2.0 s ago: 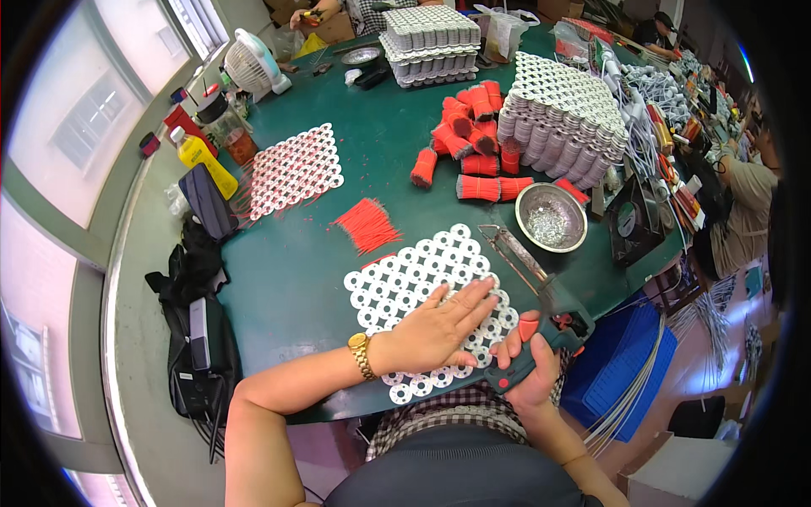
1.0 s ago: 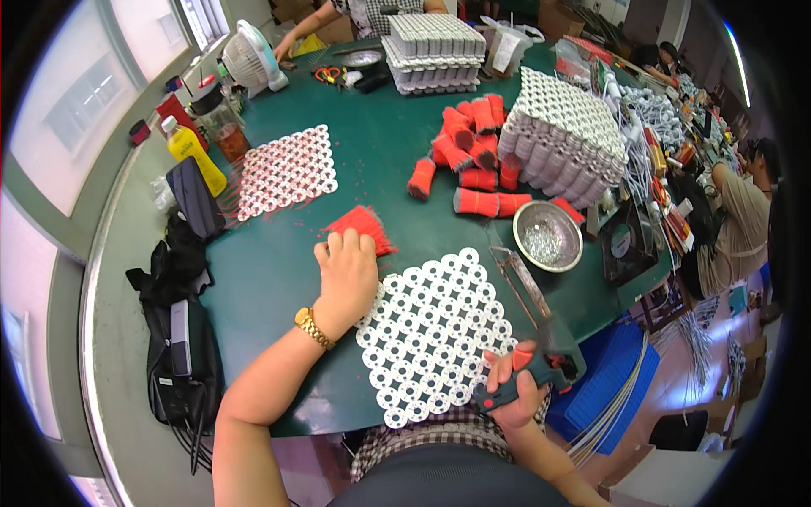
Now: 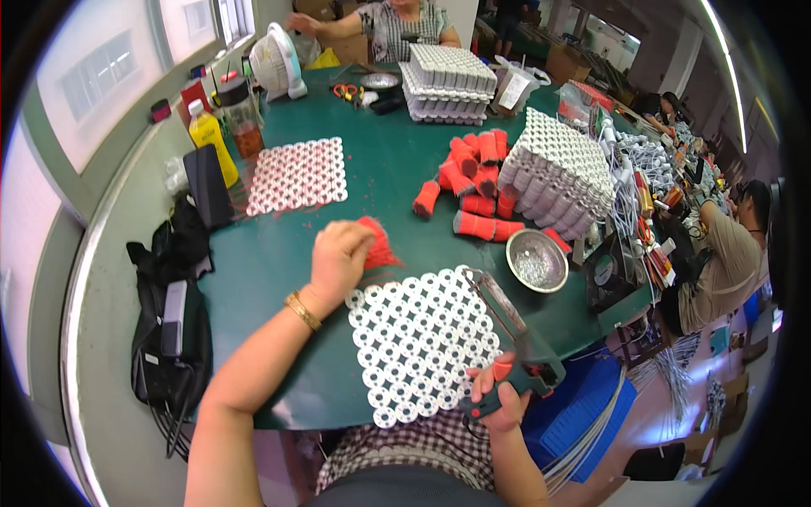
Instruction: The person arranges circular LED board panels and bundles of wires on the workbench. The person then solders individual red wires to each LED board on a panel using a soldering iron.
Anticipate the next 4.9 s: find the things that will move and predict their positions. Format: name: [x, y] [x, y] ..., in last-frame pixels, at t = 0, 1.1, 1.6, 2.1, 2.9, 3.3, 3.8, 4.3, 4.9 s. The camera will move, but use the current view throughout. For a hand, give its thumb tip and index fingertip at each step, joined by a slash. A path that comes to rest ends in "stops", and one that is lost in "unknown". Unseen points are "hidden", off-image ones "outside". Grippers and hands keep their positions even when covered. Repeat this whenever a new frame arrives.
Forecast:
dark green soldering gun: [527, 340] [467, 316] [437, 330] [435, 342] [421, 335] [451, 330] [439, 334] [428, 341] [443, 338]
small bunch of red wires: [362, 243] [340, 296] [346, 296] [344, 296] [344, 294] [347, 292] [353, 298] stops
left hand: [370, 239]/[373, 234] [340, 297]/[337, 300] [339, 301]/[338, 303] [338, 303]/[337, 304] [340, 301]/[337, 302] [341, 299]/[339, 300] [348, 304]/[346, 304] stops
right hand: [507, 387]/[502, 355] [452, 377]/[450, 338] [441, 377]/[437, 356] [432, 403]/[430, 380] [422, 385]/[424, 362] [440, 382]/[441, 364] [440, 385]/[443, 360] [432, 398]/[429, 371] [441, 390]/[443, 367]

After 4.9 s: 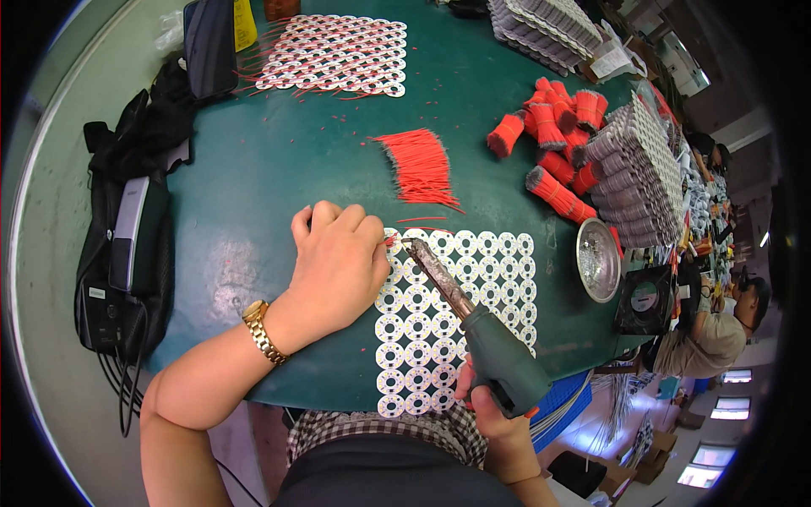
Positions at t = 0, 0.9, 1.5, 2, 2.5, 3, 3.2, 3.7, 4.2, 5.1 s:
dark green soldering gun: [480, 323] [484, 339] [498, 321] [485, 320] [476, 332] [485, 349] [481, 347] [470, 351] [464, 351] [470, 346]
small bunch of red wires: [387, 241] [390, 242] [372, 243] [371, 240] [349, 216] [371, 262] [373, 256] stops
left hand: [373, 245]/[371, 245] [378, 245]/[374, 246] [377, 244]/[369, 246] [374, 242]/[368, 244] [335, 225]/[322, 234] [365, 266]/[351, 271] stops
right hand: [465, 390]/[469, 356] [455, 393]/[464, 365] [471, 385]/[471, 370] [469, 390]/[472, 347] [460, 393]/[462, 357] [463, 412]/[471, 366] [468, 419]/[468, 369] [453, 418]/[458, 384] [460, 406]/[455, 389] [459, 406]/[460, 378]

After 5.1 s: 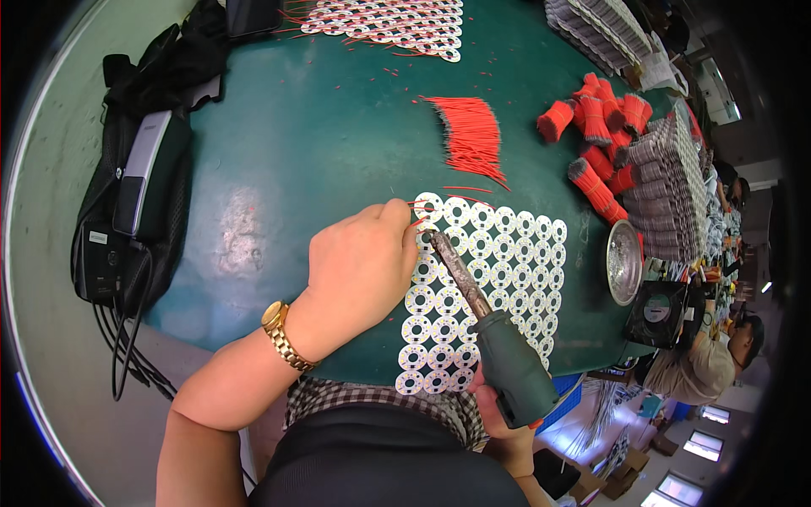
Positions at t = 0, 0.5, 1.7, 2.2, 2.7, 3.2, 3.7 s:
dark green soldering gun: [495, 328] [515, 335] [491, 298] [491, 301] [490, 304] [501, 317] [498, 311]
left hand: [409, 230]/[394, 235] [407, 229]/[393, 233] [403, 228]/[424, 215] stops
right hand: [476, 389]/[480, 360] [475, 394]/[496, 348] [469, 368]/[479, 343] [466, 374]/[474, 351] [466, 372]/[472, 355] [472, 372]/[477, 351] [467, 377]/[473, 360]

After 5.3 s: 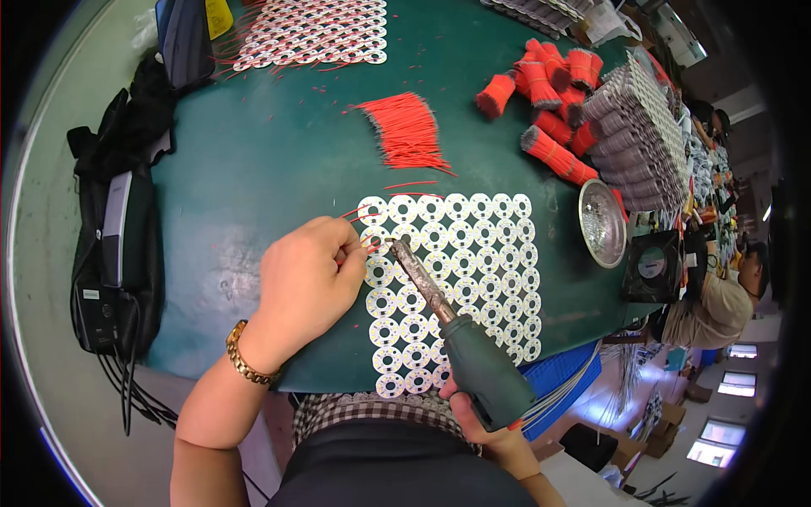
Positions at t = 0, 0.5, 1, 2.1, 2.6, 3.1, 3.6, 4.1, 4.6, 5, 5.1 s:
dark green soldering gun: [460, 332] [459, 339] [470, 343] [474, 337] [464, 338] [474, 338] [481, 333] [506, 330] [507, 321] [504, 327] [511, 371]
small bunch of red wires: [369, 248] [370, 249] [372, 249] [374, 248] [373, 249] [373, 247] [373, 248] [375, 248] [270, 215] [349, 273] [355, 270]
left hand: [352, 252]/[346, 258] [352, 252]/[349, 255] [354, 252]/[352, 255] [355, 253]/[350, 255] [354, 253]/[350, 255] [358, 253]/[353, 255] [359, 253]/[352, 256] [361, 254]/[353, 256] [280, 232]/[275, 230] [349, 275]/[344, 274] [352, 275]/[345, 277]
right hand: [445, 399]/[447, 370] [449, 393]/[445, 385] [451, 398]/[450, 378] [453, 392]/[456, 377] [443, 386]/[443, 373] [452, 388]/[450, 382] [459, 385]/[462, 376] [471, 385]/[478, 349] [477, 378]/[479, 345] [469, 382]/[470, 348] [459, 419]/[469, 374]

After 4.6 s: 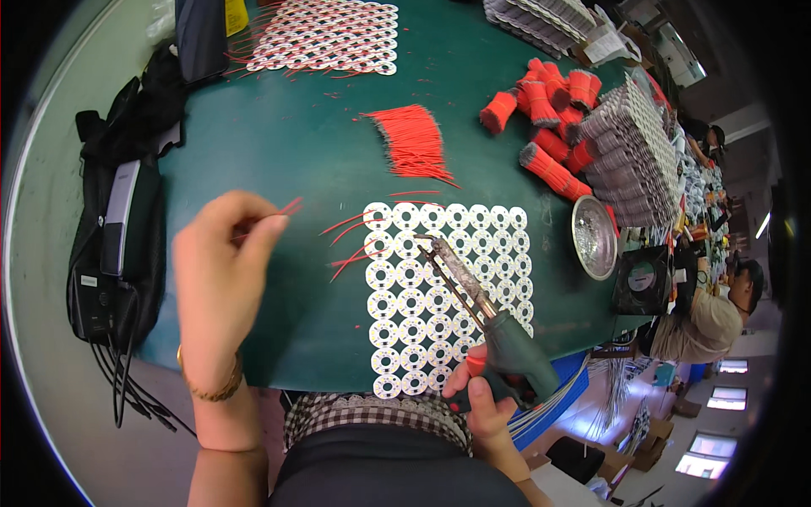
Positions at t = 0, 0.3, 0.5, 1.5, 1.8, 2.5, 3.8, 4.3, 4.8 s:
dark green soldering gun: [502, 328] [499, 334] [504, 376] [449, 359] [450, 360] [467, 362] [449, 369] [467, 367] [505, 362]
small bunch of red wires: [281, 213] [354, 275] [359, 273] [361, 276] [363, 273] [363, 273] [376, 281] [378, 281] hidden
left hand: [291, 231]/[286, 228] [354, 277]/[349, 275] [356, 277]/[349, 279] [358, 277]/[352, 280] [355, 275]/[350, 277] [357, 274]/[353, 277] [359, 286]/[360, 287] [363, 287]/[364, 287] [381, 211]/[372, 207]
right hand: [472, 382]/[474, 350] [465, 386]/[465, 354] [453, 422]/[464, 378] [430, 410]/[431, 402] [429, 410]/[431, 404] [438, 413]/[445, 371] [426, 417]/[435, 398] [446, 400]/[443, 389] [463, 406]/[474, 374]

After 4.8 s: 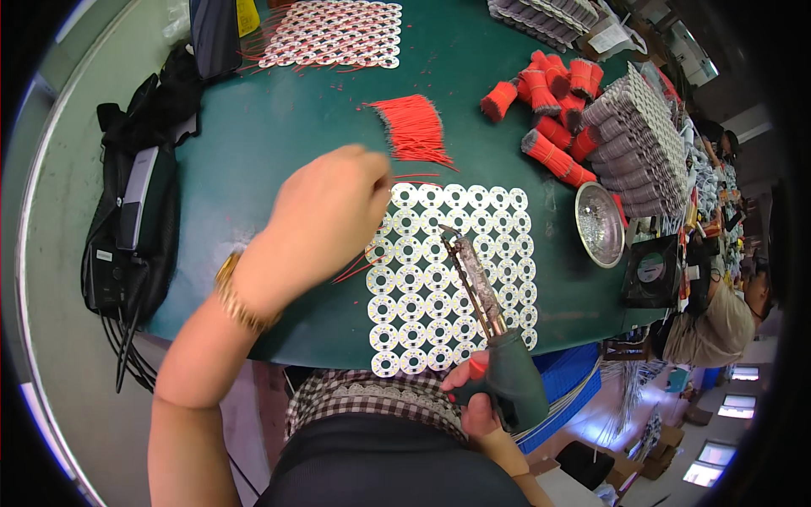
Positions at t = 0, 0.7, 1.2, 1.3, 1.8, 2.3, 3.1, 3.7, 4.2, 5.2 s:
dark green soldering gun: [506, 346] [500, 359] [488, 359] [484, 365] [459, 374] [457, 372] [443, 378] [474, 382] [456, 380] [470, 380]
pair of red wires: [416, 179] [416, 179] [346, 299] [342, 296] [347, 291] [347, 289] [347, 291] [358, 304] [361, 298] [372, 291]
left hand: [377, 190]/[369, 187] [390, 184]/[387, 177] [340, 299]/[340, 299] [336, 298]/[337, 297] [343, 292]/[344, 291] [343, 291]/[343, 291] [344, 291]/[345, 289] [361, 303]/[360, 301] stops
right hand: [462, 390]/[473, 357] [472, 406]/[470, 364] [454, 410]/[462, 367] [457, 412]/[457, 379] [433, 429]/[435, 390] [433, 428]/[437, 384] [426, 407]/[437, 386] [450, 418]/[448, 399] [431, 433]/[437, 395] [437, 419]/[444, 383]

